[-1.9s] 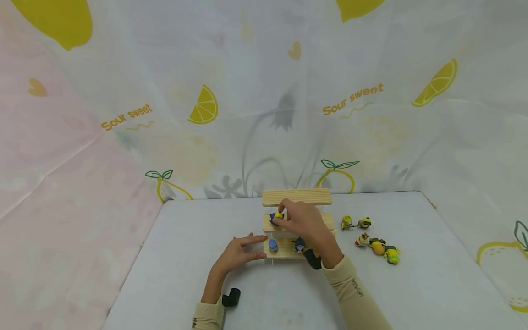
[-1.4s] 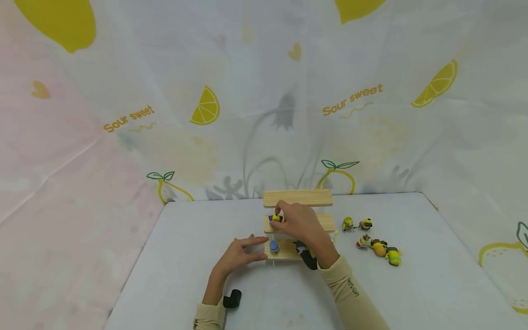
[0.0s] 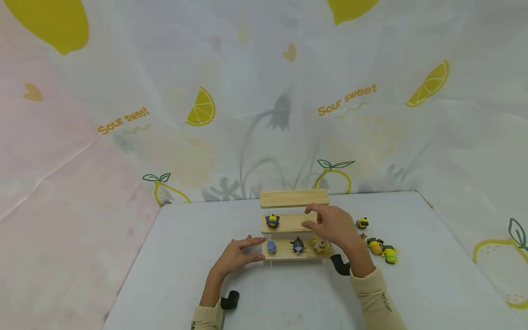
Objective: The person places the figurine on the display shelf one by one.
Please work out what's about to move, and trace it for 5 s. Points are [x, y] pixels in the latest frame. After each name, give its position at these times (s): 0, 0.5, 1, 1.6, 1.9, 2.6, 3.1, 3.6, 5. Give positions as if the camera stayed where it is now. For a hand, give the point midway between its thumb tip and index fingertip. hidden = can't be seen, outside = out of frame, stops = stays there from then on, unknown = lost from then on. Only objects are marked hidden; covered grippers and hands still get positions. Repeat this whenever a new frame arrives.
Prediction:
yellow, white and red figurine: [363, 237] [363, 237] [363, 237] [363, 237] [363, 237] [360, 240] [360, 241] [360, 240] [349, 218]
right hand: [299, 220] [318, 222] [332, 223] [350, 230] [355, 236] [359, 238] [359, 239] [359, 239] [352, 215]

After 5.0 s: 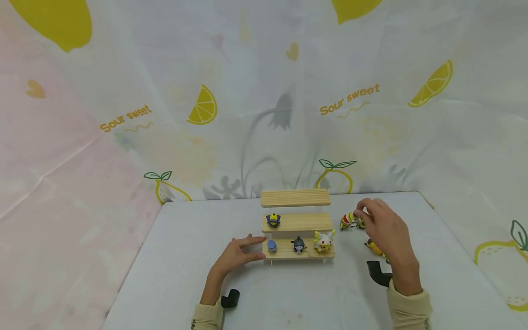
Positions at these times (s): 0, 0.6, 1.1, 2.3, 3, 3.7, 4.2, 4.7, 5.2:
yellow, white and red figurine: [351, 218] [328, 214] [312, 216] [297, 220] stops
right hand: [353, 215] [330, 210] [311, 211] [293, 213] [291, 212] [312, 211] [325, 214] [344, 224] [359, 237]

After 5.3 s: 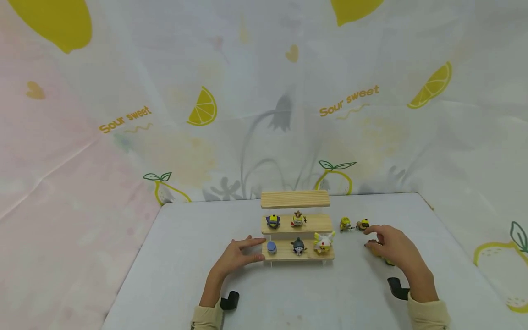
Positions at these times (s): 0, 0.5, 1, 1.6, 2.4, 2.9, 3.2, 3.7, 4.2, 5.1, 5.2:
orange-headed figurine: [375, 248] [375, 247] [376, 248] [374, 242] [375, 239] [373, 232] [369, 226] [355, 217] [339, 213] [321, 219] [321, 219]
right hand: [362, 242] [370, 251] [374, 253] [372, 247] [373, 241] [369, 233] [366, 228] [352, 220] [336, 217] [317, 223] [317, 223]

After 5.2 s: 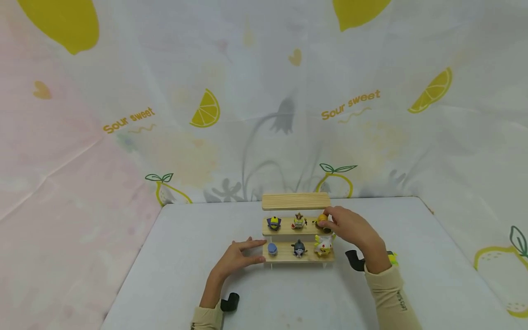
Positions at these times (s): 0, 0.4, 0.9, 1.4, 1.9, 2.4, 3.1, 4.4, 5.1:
right hand: [318, 225] [317, 225] [317, 226] [319, 224] [330, 225] [342, 230] [365, 249] [387, 264] [383, 255]

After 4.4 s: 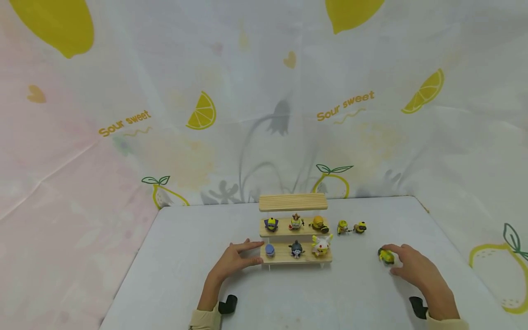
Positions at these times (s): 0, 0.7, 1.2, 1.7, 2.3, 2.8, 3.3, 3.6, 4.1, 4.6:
yellow and green figurine: [386, 257] [383, 249] [377, 235] [360, 217] [330, 198] [300, 190] [281, 192] [270, 195] stops
right hand: [384, 263] [380, 254] [374, 238] [358, 221] [326, 201] [296, 193] [276, 195] [265, 200] stops

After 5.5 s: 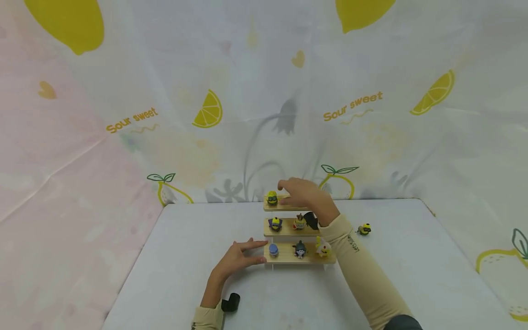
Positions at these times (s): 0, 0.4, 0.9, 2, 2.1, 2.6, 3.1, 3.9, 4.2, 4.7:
yellow and olive figurine: [347, 228] [347, 228] [347, 228] [347, 228] [347, 228] [347, 228] [347, 227] [347, 227] [349, 225] [354, 217]
right hand: [275, 199] [292, 198] [314, 197] [343, 220] [344, 222] [345, 229] [344, 231] [345, 231] [346, 228] [350, 221]

